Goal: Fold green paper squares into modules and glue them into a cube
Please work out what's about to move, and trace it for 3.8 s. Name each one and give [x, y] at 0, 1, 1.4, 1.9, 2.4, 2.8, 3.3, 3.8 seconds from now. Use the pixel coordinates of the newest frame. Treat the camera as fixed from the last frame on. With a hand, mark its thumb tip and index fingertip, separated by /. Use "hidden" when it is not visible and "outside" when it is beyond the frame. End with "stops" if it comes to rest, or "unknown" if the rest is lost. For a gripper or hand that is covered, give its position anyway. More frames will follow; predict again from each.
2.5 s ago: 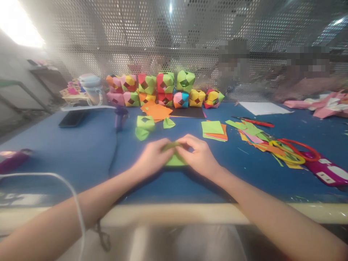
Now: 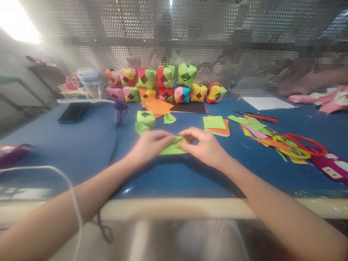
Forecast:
green paper square: [174, 146] [176, 151] [176, 151] [177, 152] [179, 152] [178, 155] [174, 149] [173, 146]
left hand: [175, 138]/[175, 142] [178, 142]/[178, 148] [178, 145]/[177, 150] [179, 145]/[177, 151] [179, 147]/[178, 151] [178, 147]/[178, 149] [173, 142]/[171, 146] [167, 142]/[165, 143]
right hand: [179, 144]/[178, 140] [182, 143]/[182, 147] [182, 143]/[181, 147] [183, 142]/[183, 147] [183, 143]/[183, 148] [182, 143]/[182, 150] [179, 140]/[179, 139] [175, 142]/[176, 141]

